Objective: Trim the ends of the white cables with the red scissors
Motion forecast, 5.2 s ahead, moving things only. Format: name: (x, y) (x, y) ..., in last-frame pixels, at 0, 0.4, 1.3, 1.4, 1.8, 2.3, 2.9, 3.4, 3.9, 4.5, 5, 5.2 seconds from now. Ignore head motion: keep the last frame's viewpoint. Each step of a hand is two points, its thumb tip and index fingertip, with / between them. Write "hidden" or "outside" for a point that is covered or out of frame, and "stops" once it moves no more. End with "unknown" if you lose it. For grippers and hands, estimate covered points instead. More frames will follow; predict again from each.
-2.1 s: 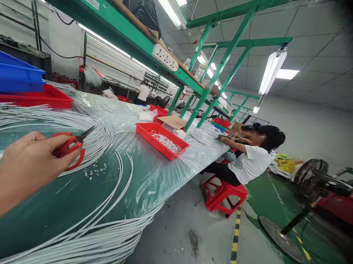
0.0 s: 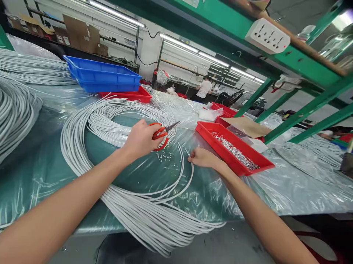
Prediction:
red-handled scissors: (161, 134) (159, 134) (167, 149) stops
white cable: (175, 185) (178, 179) (186, 176) stops
left hand: (161, 134)/(153, 139) (159, 137)/(152, 142) (169, 149)/(160, 152) (170, 149)/(160, 152) (173, 151)/(162, 154) (174, 151)/(161, 155) (170, 152)/(162, 160) (172, 153)/(161, 160) (176, 154)/(159, 157) (180, 148)/(168, 160) (177, 151)/(159, 155) (176, 153)/(159, 156)

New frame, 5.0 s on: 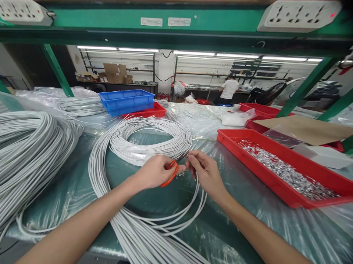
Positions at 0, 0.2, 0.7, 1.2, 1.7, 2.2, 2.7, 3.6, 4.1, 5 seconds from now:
red-handled scissors: (173, 169) (173, 169) (173, 169) (173, 170) (173, 171) (173, 172) (171, 161) (168, 159) (171, 158) (171, 157)
left hand: (183, 169)/(165, 173) (183, 170)/(165, 174) (182, 172)/(164, 173) (182, 172)/(164, 174) (184, 172)/(165, 177) (187, 170)/(174, 182) (182, 161)/(179, 162) (185, 165)/(177, 168) (181, 165)/(175, 167) (179, 168)/(172, 169)
right hand: (188, 154)/(186, 158) (187, 154)/(185, 162) (186, 156)/(184, 165) (186, 156)/(185, 165) (186, 158)/(188, 164) (188, 158)/(190, 164) (183, 160)/(182, 169) (184, 166)/(182, 173) (181, 163)/(181, 167) (185, 163)/(182, 167)

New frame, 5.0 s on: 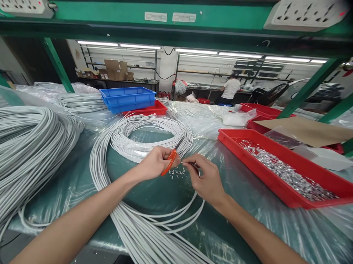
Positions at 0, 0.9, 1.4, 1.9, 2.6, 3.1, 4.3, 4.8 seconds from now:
red-handled scissors: (173, 155) (169, 151) (173, 161) (171, 156) (167, 147) (165, 149) (167, 154) (176, 156)
white cable: (189, 205) (190, 202) (190, 202) (190, 202) (213, 233) outside hidden hidden
left hand: (180, 166)/(174, 168) (184, 158)/(177, 162) (176, 161)/(168, 164) (173, 160)/(169, 164) (168, 149)/(161, 153) (166, 150)/(160, 155) (169, 153)/(166, 157) (175, 159)/(166, 160)
right hand: (187, 162)/(184, 166) (188, 160)/(185, 162) (183, 160)/(184, 167) (186, 155)/(187, 162) (240, 168)/(236, 172) outside unknown

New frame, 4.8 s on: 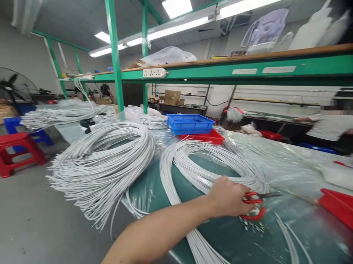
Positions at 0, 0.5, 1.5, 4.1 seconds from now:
red-handled scissors: (255, 202) (248, 195) (247, 203) (267, 205)
white cable: (304, 251) (304, 251) outside outside
left hand: (253, 205)/(238, 200) (245, 193)/(238, 197) (250, 202)/(240, 205) (274, 208)/(251, 206)

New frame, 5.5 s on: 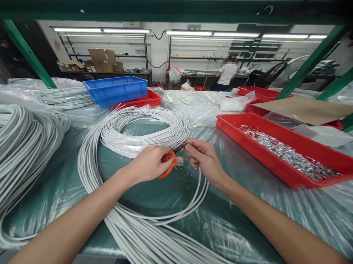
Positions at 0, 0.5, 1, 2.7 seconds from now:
red-handled scissors: (170, 158) (169, 160) (169, 159) (163, 164)
white cable: (193, 199) (193, 201) (194, 200) (195, 207)

